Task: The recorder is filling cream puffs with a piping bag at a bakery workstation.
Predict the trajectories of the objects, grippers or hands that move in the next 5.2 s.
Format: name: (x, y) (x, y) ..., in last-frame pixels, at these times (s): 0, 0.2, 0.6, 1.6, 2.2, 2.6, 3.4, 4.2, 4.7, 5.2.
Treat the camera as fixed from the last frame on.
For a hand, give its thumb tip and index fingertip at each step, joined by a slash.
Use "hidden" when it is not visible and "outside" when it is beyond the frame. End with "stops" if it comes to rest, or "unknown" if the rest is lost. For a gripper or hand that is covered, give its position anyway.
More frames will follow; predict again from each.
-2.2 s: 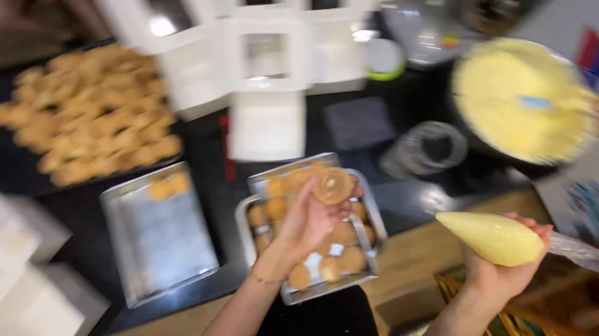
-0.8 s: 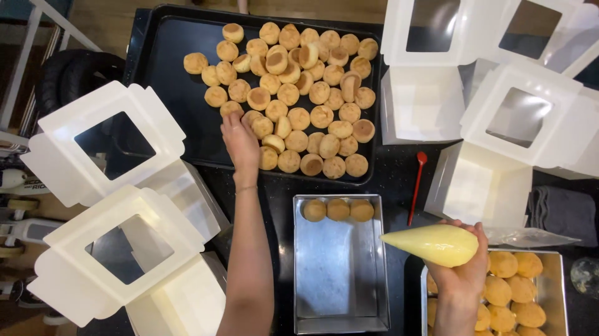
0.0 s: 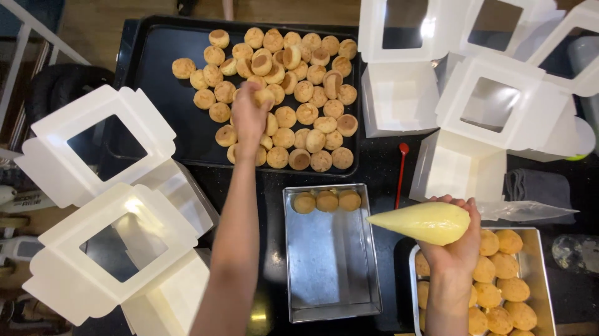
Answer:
piping bag of yellow cream: (426, 223) (451, 242) outside outside (319, 252) (330, 261) (331, 320) stops
long red plastic spoon: (401, 175) (401, 175) (401, 175) (401, 175) (401, 175) (401, 175) (452, 278) outside (394, 283) (391, 270)
round cream puff: (264, 97) (302, 155) (316, 222) (271, 233) (250, 240) (281, 244) (306, 260) (292, 281) (305, 285) (309, 284)
left hand: (273, 105)/(262, 90) (285, 161)/(292, 148) (304, 228)/(315, 217) (270, 241)/(280, 231) (246, 245)/(254, 232) (275, 248)/(285, 238) (289, 255)/(309, 240) (273, 275)/(300, 256) (285, 271)/(315, 263) (293, 268)/(319, 262)
right hand: (474, 200)/(467, 209) (524, 209)/(497, 219) (566, 261)/(505, 269) (508, 223)/(492, 237) (300, 242)/(311, 235) (334, 221)/(339, 223) (406, 257)/(401, 249) (309, 305)/(304, 289) (327, 282)/(323, 275) (331, 280)/(324, 272)

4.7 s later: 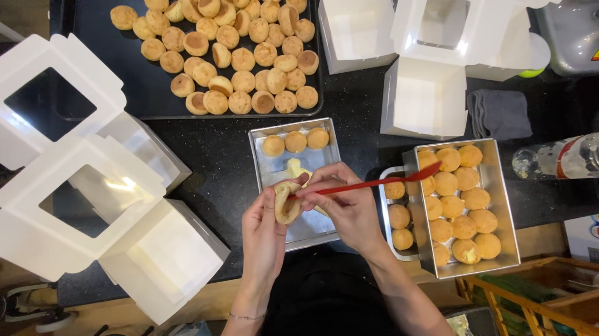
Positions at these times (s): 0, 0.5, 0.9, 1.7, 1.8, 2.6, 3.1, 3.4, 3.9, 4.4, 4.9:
long red plastic spoon: (370, 184) (368, 177) (376, 230) (363, 176) (358, 179) (381, 216) (350, 181) (401, 227) (386, 195) (351, 128) (354, 110)
round cream puff: (286, 202) (291, 202) (290, 195) (296, 206) (295, 206) (299, 208) (297, 210) (304, 202) (302, 210) (236, 183) (238, 177)
left hand: (265, 189)/(295, 183) (273, 189)/(299, 185) (270, 182)/(300, 177) (271, 186)/(310, 189) (267, 185)/(306, 186) (276, 198)/(310, 191) (272, 193)/(304, 190) (323, 218)/(308, 176) (318, 231)/(312, 192) (248, 186)/(229, 176) (241, 185)/(230, 175)
right hand: (307, 197)/(303, 191) (311, 198)/(304, 192) (328, 205)/(314, 202) (342, 174)/(324, 200) (343, 175)/(326, 198) (330, 205)/(317, 221) (340, 178)/(326, 199) (362, 199)/(336, 212) (357, 186)/(339, 211) (349, 140)/(361, 144) (290, 204)/(301, 169)

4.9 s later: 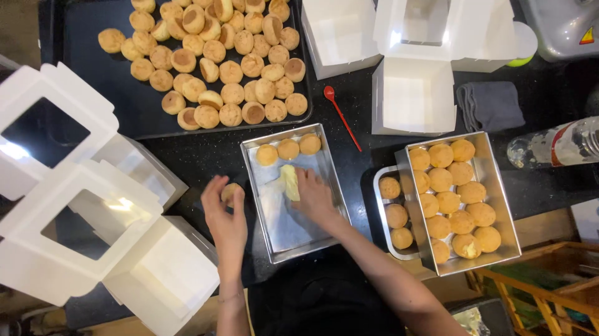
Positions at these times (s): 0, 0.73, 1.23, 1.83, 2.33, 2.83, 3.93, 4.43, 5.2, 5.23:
piping bag of yellow cream: (293, 184) outside outside outside outside outside (377, 187) (379, 172) (385, 148) (387, 148)
round cream puff: (231, 194) (231, 194) (231, 194) (231, 194) (231, 194) (231, 194) (286, 180) (286, 174) (292, 161) (293, 162)
left hand: (239, 190)/(227, 180) outside outside outside (507, 222)/(495, 214) (214, 185)/(208, 155) (268, 184)/(283, 173) (268, 181)/(281, 159) (276, 173)/(284, 142) (280, 171)/(288, 142)
right hand: (290, 204)/(299, 169) outside outside outside outside outside (495, 159)/(426, 187) (479, 128)/(428, 181) (482, 104)/(432, 148) (485, 103)/(429, 141)

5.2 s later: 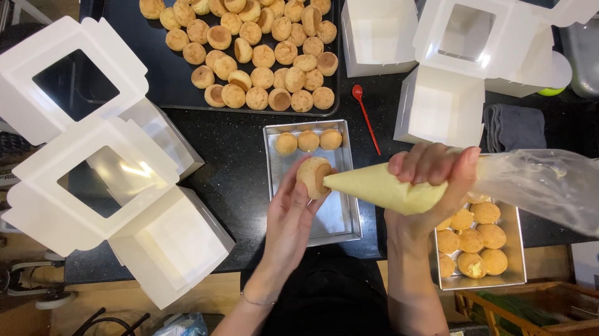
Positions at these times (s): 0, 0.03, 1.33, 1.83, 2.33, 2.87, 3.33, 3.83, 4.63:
piping bag of yellow cream: (393, 187) (394, 187) (373, 186) (384, 179) (436, 182) (428, 173) (412, 169) (413, 169) (426, 215)
round cream puff: (314, 176) (315, 177) (316, 171) (308, 169) (322, 176) (337, 164) stops
round cream puff: (305, 63) (305, 63) (305, 63) (305, 63) (305, 63) (305, 63) (305, 63) (319, 57) (315, 171)
left hand: (300, 184)/(309, 157) (303, 183)/(312, 157) (292, 157)/(313, 146) (288, 157)/(306, 146) (333, 181)/(315, 164) (323, 175)/(315, 159) (311, 70)/(307, 54) (327, 80)/(309, 61) (294, 172)/(313, 160)
right hand: (482, 155)/(435, 183) (483, 154)/(434, 177) (446, 173)/(405, 193) (457, 159)/(423, 171) (523, 167)/(491, 179) (484, 148)/(474, 159) (451, 142)/(446, 155) (458, 142)/(449, 156) (567, 254)/(487, 235)

